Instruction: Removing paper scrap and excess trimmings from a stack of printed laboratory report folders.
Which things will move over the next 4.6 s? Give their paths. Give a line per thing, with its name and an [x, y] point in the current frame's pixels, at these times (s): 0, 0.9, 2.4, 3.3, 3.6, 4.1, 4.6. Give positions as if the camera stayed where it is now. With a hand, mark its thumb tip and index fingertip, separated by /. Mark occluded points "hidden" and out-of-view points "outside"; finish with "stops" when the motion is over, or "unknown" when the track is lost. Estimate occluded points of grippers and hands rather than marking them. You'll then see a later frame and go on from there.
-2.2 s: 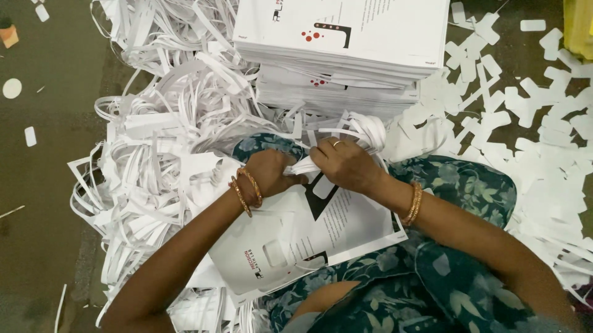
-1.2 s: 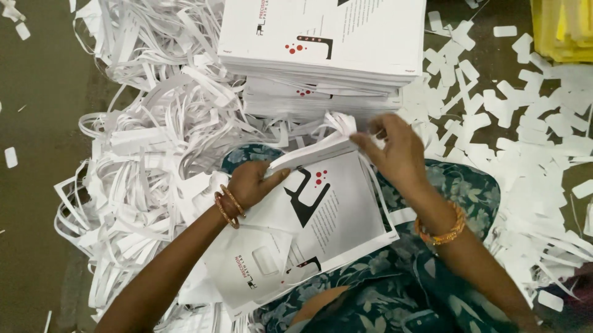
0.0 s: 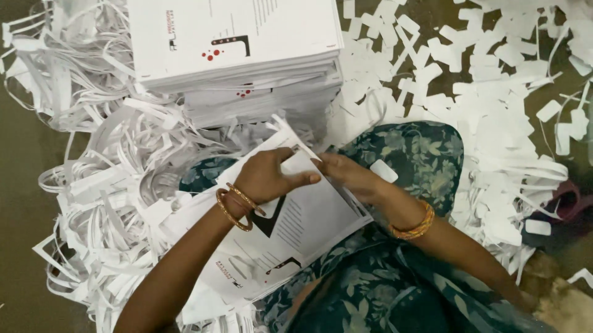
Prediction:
stack of printed white lab report folders: [273, 222] [284, 193] [263, 135] [249, 148] stops
bundle of white paper edge trimmings: [296, 148] [302, 139] [332, 188] [315, 174] [317, 174] stops
left hand: [316, 181]/[294, 155] [272, 130]/[262, 132] [212, 29]/[209, 51] [216, 93]/[213, 96] [216, 97]/[214, 102] [217, 98]/[213, 103] [214, 97]/[209, 97]
right hand: [318, 162]/[302, 162] [377, 170]/[336, 165] [346, 161]/[342, 131] [316, 192]/[308, 190] [314, 190]/[309, 193] [320, 186]/[323, 189] [313, 205]/[311, 202]

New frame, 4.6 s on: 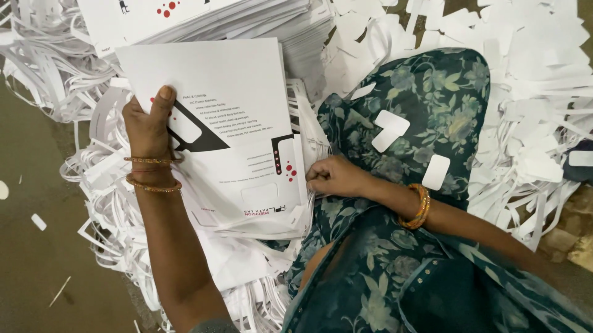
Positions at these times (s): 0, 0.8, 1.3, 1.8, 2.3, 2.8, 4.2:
stack of printed white lab report folders: [222, 134] [304, 147] [367, 168] [361, 166] [330, 169] [348, 170] [349, 164]
bundle of white paper edge trimmings: [313, 148] [255, 84] [325, 105] [335, 110] [342, 88] [300, 74] [302, 61]
left hand: [168, 88]/[168, 86] [306, 99]/[287, 97] [338, 146]/[297, 64] [345, 154]/[310, 149] [348, 132]/[338, 124] [338, 122]/[325, 113] [339, 108]/[327, 98]
right hand: [309, 186]/[307, 181] [383, 117]/[392, 64] [427, 129]/[435, 100] [422, 134]/[440, 89] [346, 171]/[358, 145] [345, 148]/[354, 127] [340, 134]/[344, 101]

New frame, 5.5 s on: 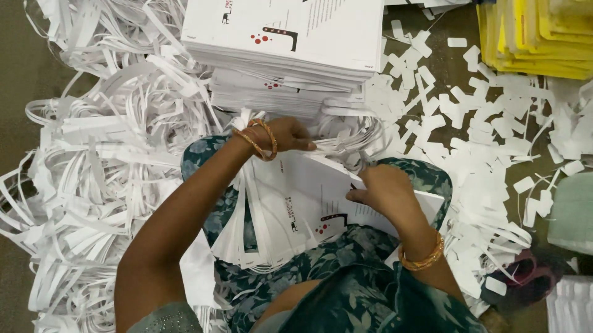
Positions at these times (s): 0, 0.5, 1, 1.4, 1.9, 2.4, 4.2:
stack of printed white lab report folders: [338, 202] [379, 231] [402, 240] [419, 260] [408, 250] [408, 253] [402, 224]
bundle of white paper edge trimmings: [329, 137] [336, 134] [367, 152] [374, 164] [360, 164] [339, 165] [171, 191]
left hand: [313, 152]/[294, 152] [342, 126]/[332, 110] [364, 176]/[362, 140] [391, 212]/[370, 197] [399, 211]/[399, 197] [371, 166]/[367, 161] [157, 221]/[129, 215]
right hand: [348, 199]/[366, 188] [417, 241]/[430, 217] [433, 272]/[446, 259] [411, 232]/[419, 220] [395, 217]/[413, 207] [387, 208]/[405, 209] [419, 187]/[424, 186]

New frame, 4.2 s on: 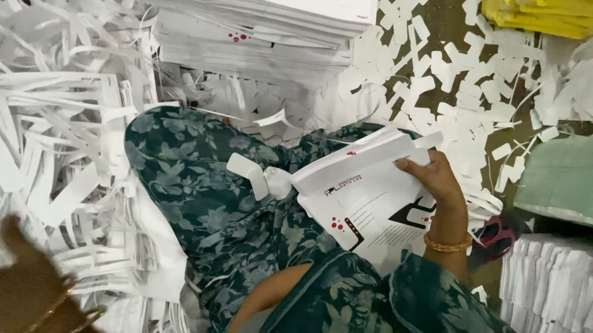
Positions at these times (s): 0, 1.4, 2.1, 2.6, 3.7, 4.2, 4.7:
stack of printed white lab report folders: [375, 199] [381, 196] [379, 191] [382, 193] [379, 198] [387, 202] [409, 196]
left hand: [69, 223]/[17, 220] [353, 191]/[335, 159] [382, 236]/[387, 199] [369, 230]/[388, 207] [340, 150]/[329, 147] [352, 138]/[345, 152] [358, 155]/[353, 139]
right hand: [398, 163]/[403, 160] [410, 146]/[404, 151] [409, 151]/[402, 147] [422, 135]/[416, 142] [492, 155]/[496, 151] [452, 253]/[421, 243] [470, 240]/[473, 232]

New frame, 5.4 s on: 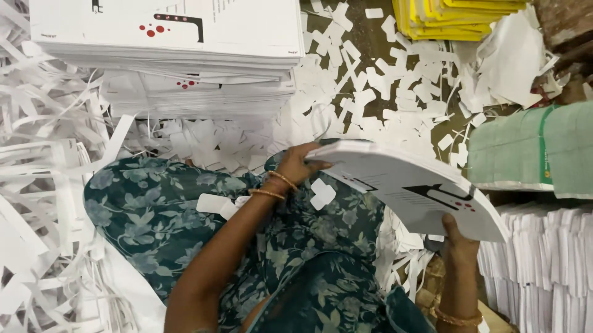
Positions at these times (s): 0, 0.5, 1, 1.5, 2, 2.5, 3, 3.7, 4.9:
stack of printed white lab report folders: [408, 185] [370, 186] [352, 184] [352, 185] [343, 175] [350, 189] [330, 175] [313, 180] [313, 177]
left hand: [330, 167]/[328, 157] [329, 142]/[313, 131] [289, 166]/[289, 166] [275, 153]/[277, 157] [306, 185]/[288, 169] [324, 179]/[326, 178] [301, 180]/[309, 176] [295, 196]/[298, 197] [288, 206]/[277, 192]
right hand: [444, 216]/[457, 204] [398, 229]/[395, 224] [382, 224]/[374, 218] [380, 222]/[374, 216] [384, 218]/[370, 214] [403, 156]/[408, 153] [347, 108]/[364, 132] [324, 118]/[339, 137] [319, 125]/[330, 118]

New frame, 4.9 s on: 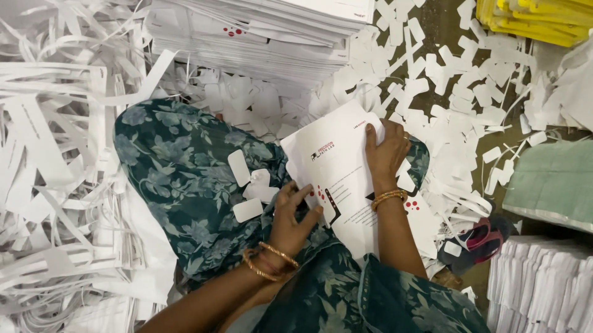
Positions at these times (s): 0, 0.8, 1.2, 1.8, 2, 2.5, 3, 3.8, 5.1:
stack of printed white lab report folders: [350, 180] [352, 179] [350, 180] [352, 181] [352, 182] [353, 187] [351, 192] [409, 160] outside
left hand: [320, 206]/[311, 188] [326, 217]/[300, 183] [323, 198]/[310, 179] [310, 169]/[320, 170] [310, 173]/[316, 172] [315, 168]/[331, 166] [311, 174]/[324, 171] [366, 140]/[386, 146] unknown
right hand: [369, 126]/[382, 121] [372, 128]/[383, 123] [372, 130]/[384, 124] [378, 127]/[387, 124] [376, 130]/[387, 123] [353, 171]/[359, 152] [394, 190]/[410, 169] [446, 260]/[424, 225] outside

